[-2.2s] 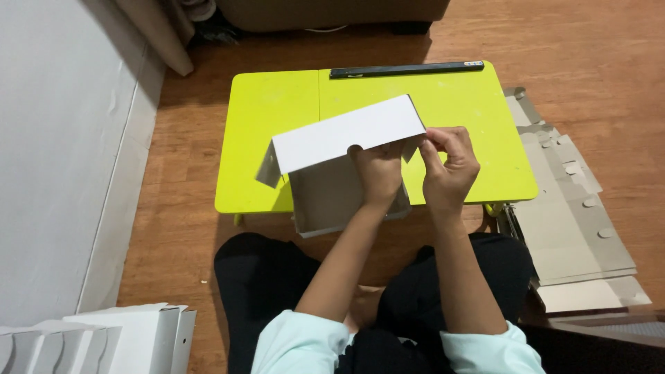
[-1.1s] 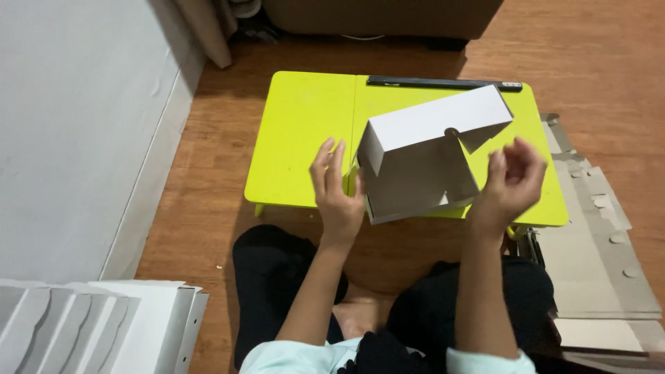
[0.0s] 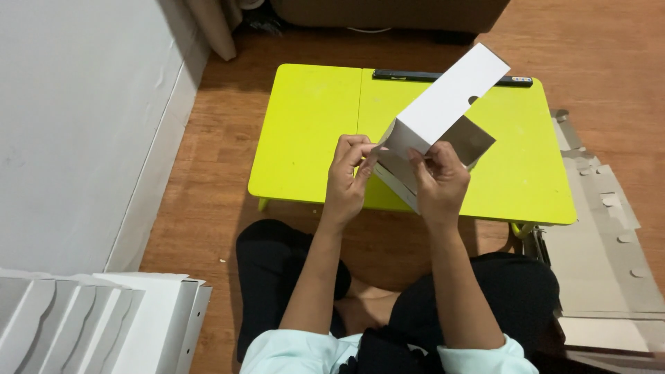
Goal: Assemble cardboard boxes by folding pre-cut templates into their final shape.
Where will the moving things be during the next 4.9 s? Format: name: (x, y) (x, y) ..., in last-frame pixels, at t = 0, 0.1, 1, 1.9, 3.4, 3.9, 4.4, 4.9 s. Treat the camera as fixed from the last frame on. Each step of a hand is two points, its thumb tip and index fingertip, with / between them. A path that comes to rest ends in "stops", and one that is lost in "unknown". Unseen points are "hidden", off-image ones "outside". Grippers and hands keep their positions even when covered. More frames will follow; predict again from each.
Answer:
small white cardboard box: (436, 127) (440, 129) (441, 130) (445, 134) (428, 129) (419, 144) (418, 145) (416, 138)
left hand: (375, 154)/(386, 148) (381, 154)/(389, 146) (393, 150)/(390, 147) (386, 150)/(382, 146) (361, 112)/(370, 93) (361, 132)/(364, 105) (352, 120)/(360, 103) (369, 118)/(362, 100)
right hand: (411, 152)/(415, 150) (406, 152)/(411, 152) (399, 153)/(403, 157) (392, 153)/(399, 144) (483, 133)/(482, 120) (469, 136)/(464, 135) (477, 134)/(479, 116) (502, 130)/(485, 112)

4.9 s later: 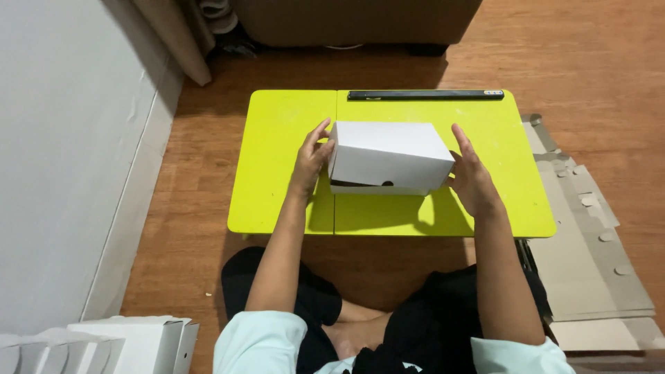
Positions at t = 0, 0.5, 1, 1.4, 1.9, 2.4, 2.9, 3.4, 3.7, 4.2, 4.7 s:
small white cardboard box: (389, 157) (389, 141) (396, 147) (395, 138) (398, 160) (395, 164) (384, 157) (383, 143) (389, 137) (384, 138) (384, 143)
left hand: (338, 140)/(332, 120) (337, 147)/(327, 109) (333, 136)/(327, 109) (334, 144)/(340, 128) (339, 149)/(338, 132) (313, 189)/(307, 180) (319, 184)/(313, 175) (332, 144)/(319, 149) (341, 151)/(332, 157) (356, 131)/(340, 102) (350, 142)/(337, 107)
right hand: (472, 145)/(456, 125) (432, 150)/(454, 115) (439, 135)/(442, 123) (436, 130)/(438, 121) (439, 143)/(436, 138) (435, 142)/(437, 133) (432, 145)/(436, 133) (449, 147)/(465, 121) (440, 144)/(449, 128) (421, 158)/(426, 127) (419, 164)/(444, 129)

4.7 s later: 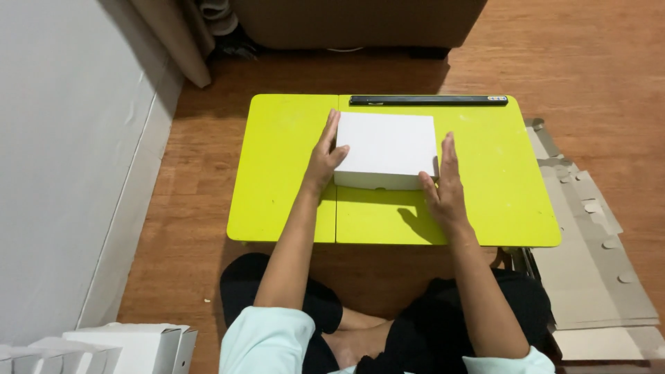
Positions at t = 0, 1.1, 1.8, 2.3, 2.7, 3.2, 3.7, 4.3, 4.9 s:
small white cardboard box: (386, 150) (379, 148) (384, 154) (386, 153) (393, 137) (383, 132) (269, 158) (214, 226) (181, 239)
left hand: (352, 148)/(339, 112) (343, 153)/(333, 110) (350, 146)/(327, 114) (330, 124)/(335, 120) (331, 140)/(328, 129) (351, 144)/(330, 119) (253, 180)/(229, 160) (249, 238)/(228, 238) (259, 236)/(227, 233)
right hand: (422, 171)/(447, 136) (402, 125)/(410, 102) (421, 140)/(436, 107) (428, 132)/(427, 110) (433, 128)/(433, 109) (445, 116)/(435, 115) (341, 127)/(336, 115) (296, 194)/(289, 177) (275, 203)/(263, 188)

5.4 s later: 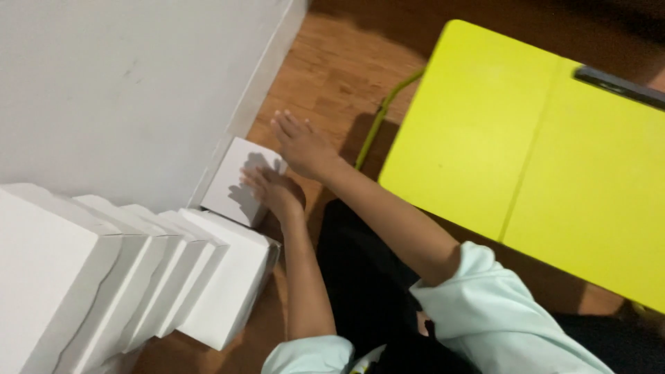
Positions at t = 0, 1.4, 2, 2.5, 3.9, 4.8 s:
scalloped flat cardboard box template: outside outside outside outside (660, 235) (574, 198)
left hand: (271, 182)/(256, 166) (601, 205)/(582, 158) (623, 215)/(606, 169) (619, 207)/(602, 163) (573, 116)/(551, 120) (467, 112)/(473, 68)
right hand: (282, 148)/(273, 123) outside (612, 355)/(616, 357) outside/(654, 370) (531, 205)/(538, 191) (552, 171)/(567, 144)

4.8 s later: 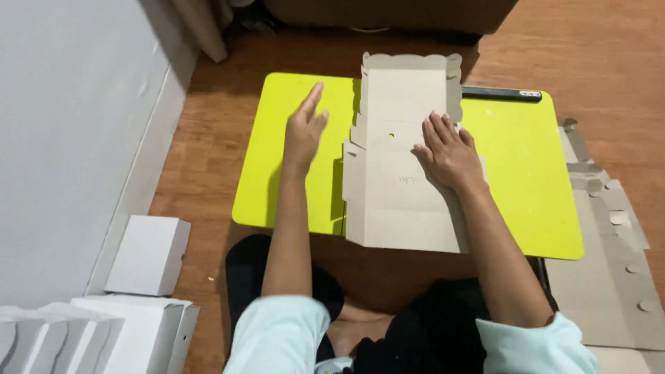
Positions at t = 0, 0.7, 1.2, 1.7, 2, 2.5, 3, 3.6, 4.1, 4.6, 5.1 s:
scalloped flat cardboard box template: (407, 156) (414, 150) (416, 148) (417, 151) (416, 151) (418, 151) (412, 144) (409, 167) (404, 171) (403, 175) (402, 179)
left hand: (326, 116)/(319, 84) (421, 142)/(405, 119) (416, 141)/(399, 118) (405, 152)/(389, 127) (382, 151)/(380, 128) (379, 155)/(369, 130) (382, 152)/(370, 130) (424, 107)/(412, 87) (391, 107)/(384, 91) (397, 111)/(377, 88) (349, 134)/(351, 115)
right hand: (415, 144)/(424, 122) (426, 134)/(429, 114) (418, 138)/(427, 120) (421, 142)/(429, 122) (418, 141)/(427, 121) (378, 151)/(381, 130) (400, 116)/(412, 100) (397, 146)/(404, 123) (402, 112)/(407, 93) (403, 96)/(425, 73) (405, 104)/(431, 85)

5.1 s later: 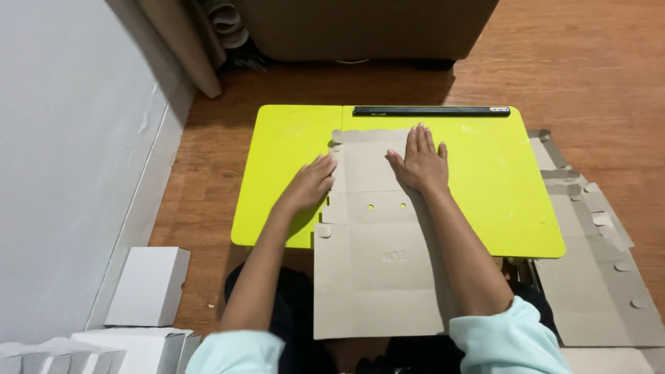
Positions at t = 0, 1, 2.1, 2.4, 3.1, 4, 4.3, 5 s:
scalloped flat cardboard box template: (390, 224) (394, 176) (390, 174) (388, 169) (389, 169) (391, 175) stops
left hand: (335, 182)/(337, 162) (340, 154)/(347, 132) (341, 251)/(351, 232) (340, 207)/(332, 190) (398, 253)/(399, 216) (380, 269)/(371, 226) (360, 270)/(345, 231) (420, 218)/(405, 187)
right hand: (388, 150)/(411, 130) (434, 136)/(434, 111) (461, 244)/(449, 228) (458, 202)/(462, 198) (400, 196)/(414, 173) (414, 194)/(418, 175) (420, 195)/(422, 177) (420, 195)/(424, 178)

